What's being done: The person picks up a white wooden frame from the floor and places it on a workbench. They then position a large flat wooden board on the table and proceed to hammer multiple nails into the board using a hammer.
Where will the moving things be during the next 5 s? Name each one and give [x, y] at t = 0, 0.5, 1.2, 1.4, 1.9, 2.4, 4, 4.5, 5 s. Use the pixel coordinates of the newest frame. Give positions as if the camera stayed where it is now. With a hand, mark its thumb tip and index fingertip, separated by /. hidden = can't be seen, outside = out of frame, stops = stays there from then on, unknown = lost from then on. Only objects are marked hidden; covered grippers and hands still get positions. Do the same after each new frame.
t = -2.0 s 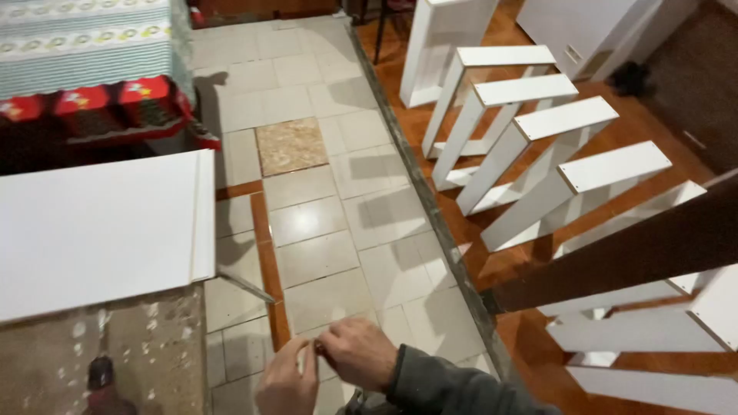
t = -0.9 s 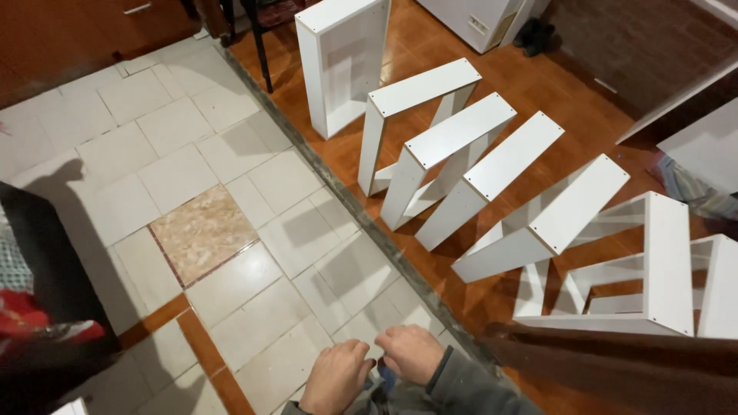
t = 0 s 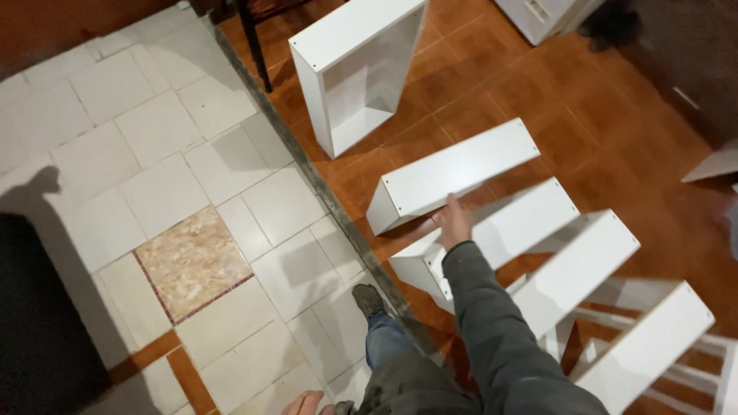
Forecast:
white wooden frame: [452, 179] [463, 208] [413, 355] outside outside outside outside outside outside
left hand: [336, 400]/[327, 390] [359, 391]/[350, 377] [339, 373]/[327, 360] [304, 406]/[271, 390] outside outside outside outside outside
right hand: [455, 190]/[451, 188] [490, 183]/[480, 177] [452, 250]/[440, 233] [392, 283]/[378, 270] outside outside outside unknown

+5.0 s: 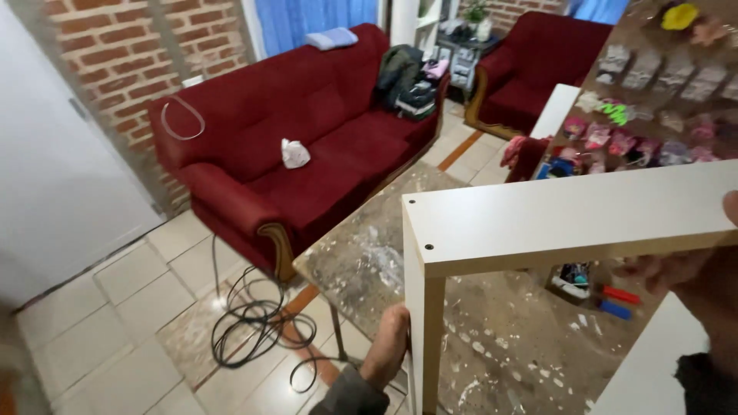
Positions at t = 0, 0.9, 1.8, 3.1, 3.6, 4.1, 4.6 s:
white wooden frame: [565, 265] [451, 260] [484, 286] [464, 269] [478, 262] [474, 272] [471, 275]
left hand: [403, 301]/[430, 317] [306, 182]/[325, 197] [338, 263]/[355, 283] [344, 250]/[340, 250] [341, 246]/[338, 245] [353, 233]/[351, 231] [386, 200]/[382, 199]

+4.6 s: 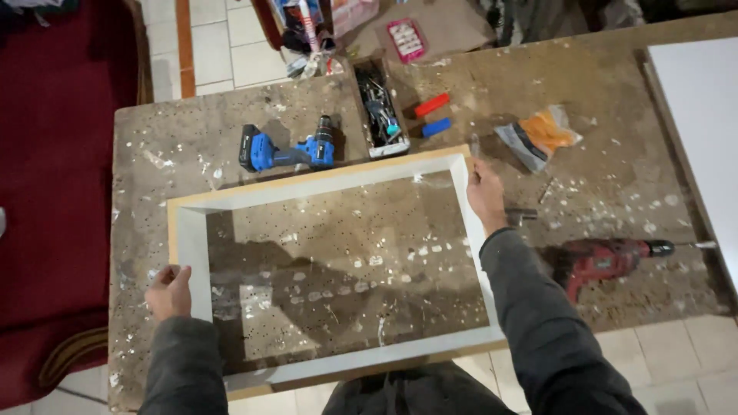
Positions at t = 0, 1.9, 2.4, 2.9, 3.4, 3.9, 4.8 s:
white wooden frame: [337, 271] [323, 244] [405, 220] [430, 201] [427, 207] [412, 200] [454, 293]
flat board, white on one side and tan on the other: [703, 144] [703, 144] [703, 144] [703, 144] [722, 166] [735, 149] outside
right hand: [476, 172]/[473, 160] [503, 305]/[500, 304] [585, 304]/[574, 303] [696, 282]/[684, 279] [680, 267]/[695, 282] [724, 262]/[712, 273] outside/[715, 342]

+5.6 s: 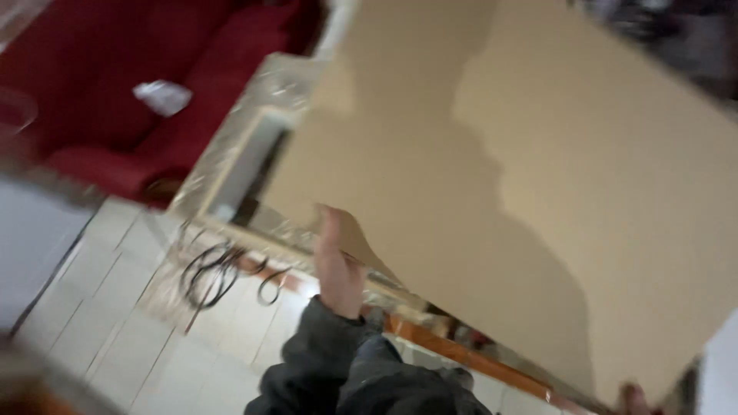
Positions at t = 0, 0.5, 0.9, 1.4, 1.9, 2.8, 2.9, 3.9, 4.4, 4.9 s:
flat board, white on one side and tan on the other: [507, 184] [372, 245] [355, 207] [352, 196] [357, 203] [367, 203] [367, 203] [346, 201] [355, 208] [355, 208]
red corded drill: [549, 281] [549, 281] [549, 281] [549, 281] [549, 281] [549, 281] [549, 281] [549, 281] [549, 281] [622, 310]
left hand: [319, 214]/[343, 196] [220, 247]/[236, 237] [250, 259]/[256, 239] [233, 240]/[223, 232] [232, 262]/[216, 240] [224, 251]/[219, 250] [224, 250]/[218, 249] unknown
right hand: [666, 371]/[653, 354] [506, 335]/[513, 333] [476, 270]/[500, 267] [456, 309]/[490, 290] [473, 315]/[496, 294] [488, 324]/[496, 313] [490, 326]/[494, 316] [483, 330]/[479, 320] [492, 343]/[488, 334] [538, 334]/[574, 344]

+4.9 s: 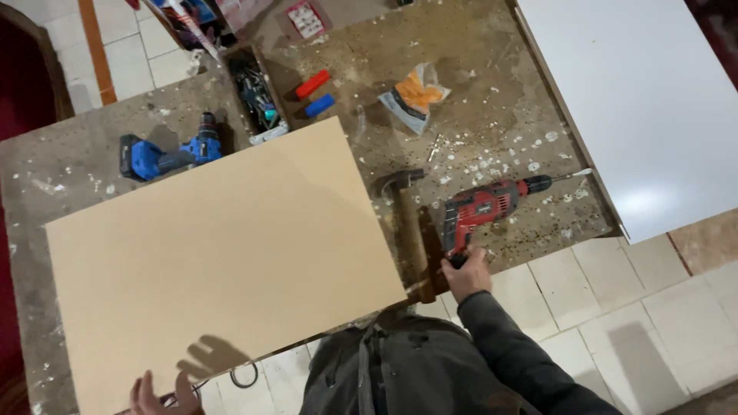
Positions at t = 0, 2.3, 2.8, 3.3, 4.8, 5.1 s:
bunch of small nails: hidden hidden [419, 102] [426, 77] [193, 276] [193, 276]
right hand: [444, 260]/[472, 249] [418, 105]/[422, 100] [425, 104]/[426, 103] [434, 82]/[433, 79] [312, 312]/[311, 306] [324, 318]/[323, 310]

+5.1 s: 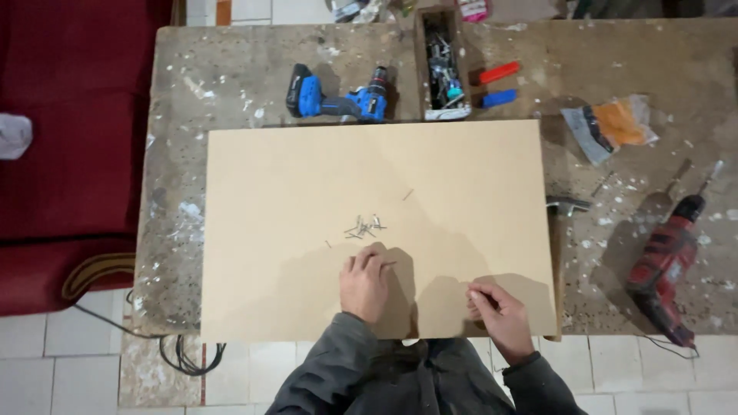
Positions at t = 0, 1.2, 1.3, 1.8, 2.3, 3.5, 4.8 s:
claw hammer with wooden handle: [559, 242] [612, 322] [625, 363] [581, 392] [587, 389] [615, 350] [621, 368]
single small nail: [387, 264] [528, 336] [528, 327] [558, 287] [560, 288] [555, 296] [554, 306]
left hand: [386, 267]/[384, 259] [527, 338]/[527, 332] [537, 327]/[537, 323] [567, 288]/[564, 286] [557, 296]/[566, 284] [560, 298]/[560, 294] [561, 311]/[567, 281]
right hand: [476, 295]/[470, 287] [594, 358]/[601, 362] [600, 377]/[603, 381] outside [575, 414]/[581, 414] [612, 389]/[634, 355] [612, 401]/[626, 368]

